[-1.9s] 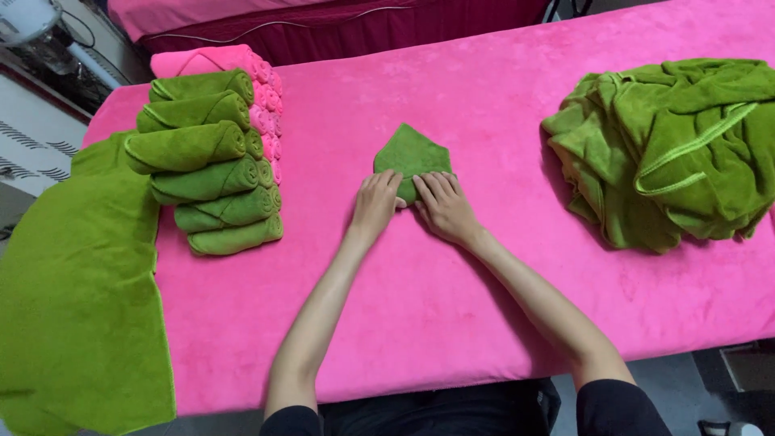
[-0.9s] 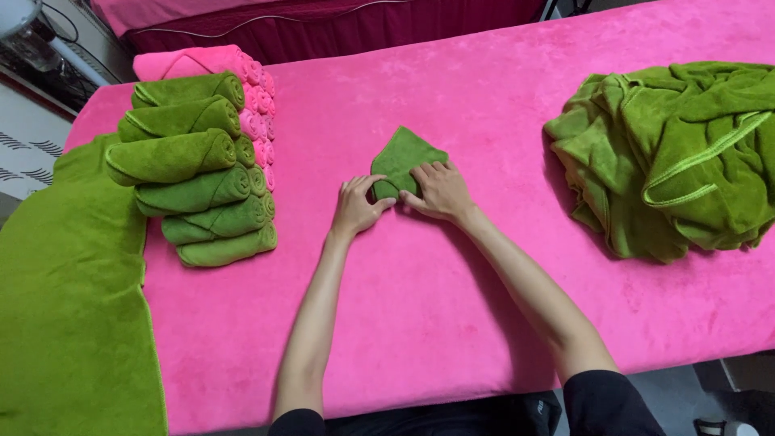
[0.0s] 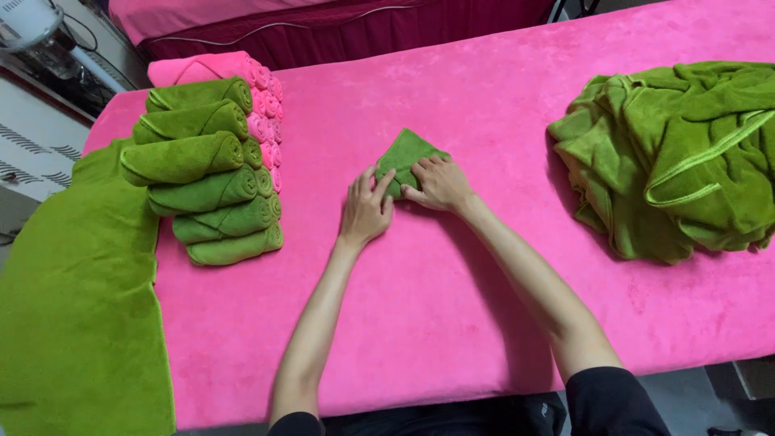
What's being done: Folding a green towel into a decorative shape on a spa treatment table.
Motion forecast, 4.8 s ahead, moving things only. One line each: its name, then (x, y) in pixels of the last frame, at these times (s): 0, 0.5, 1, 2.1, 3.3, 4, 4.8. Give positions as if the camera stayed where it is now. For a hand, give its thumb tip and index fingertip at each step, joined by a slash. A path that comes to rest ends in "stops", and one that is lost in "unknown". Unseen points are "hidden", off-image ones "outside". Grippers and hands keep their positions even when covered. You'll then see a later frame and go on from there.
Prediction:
green towel: (408, 167) (411, 169) (405, 170) (401, 171) (401, 171) (394, 161) (406, 180)
left hand: (390, 198)/(393, 174) (403, 204)/(393, 172) (402, 202)/(391, 173) (375, 186)/(368, 171) (404, 189)/(393, 169) (371, 152)/(369, 148) (415, 202)/(417, 142)
right hand: (401, 189)/(418, 175) (429, 170)/(420, 166) (418, 189)/(410, 172) (405, 196)/(400, 168) (406, 190)/(412, 158) (409, 143)/(411, 146) (412, 184)/(414, 169)

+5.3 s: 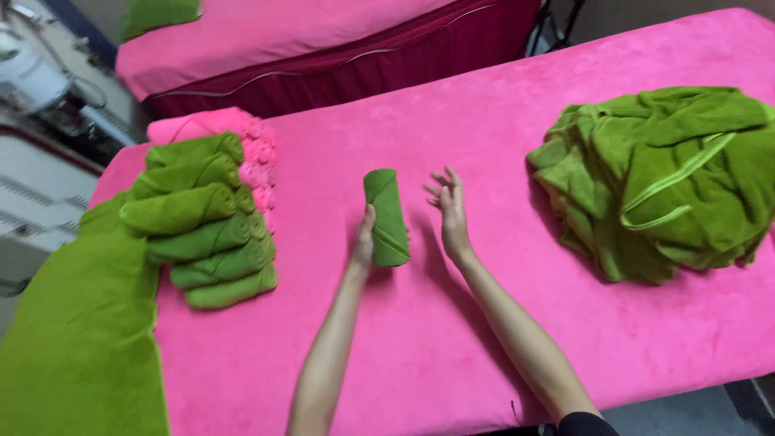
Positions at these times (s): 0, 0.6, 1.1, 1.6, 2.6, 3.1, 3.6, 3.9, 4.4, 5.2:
green towel: (386, 218) (403, 256) (411, 262) (390, 258) (384, 268) (381, 272) (380, 271) (378, 269) (382, 272) (370, 276)
left hand: (378, 210)/(394, 208) (400, 242)/(406, 229) (402, 249)/(412, 235) (396, 276)/(381, 248) (379, 254)/(379, 259) (377, 273)/(379, 274) (383, 275)/(379, 254) (386, 269)/(382, 254) (387, 257)/(383, 251) (371, 261)/(390, 249)
right hand: (440, 189)/(445, 169) (418, 219)/(414, 208) (434, 218)/(409, 219) (418, 231)/(396, 212) (391, 269)/(391, 253) (391, 278)/(385, 261) (393, 271)/(388, 261) (388, 259)/(386, 257) (390, 264)/(387, 246) (388, 260)/(386, 250)

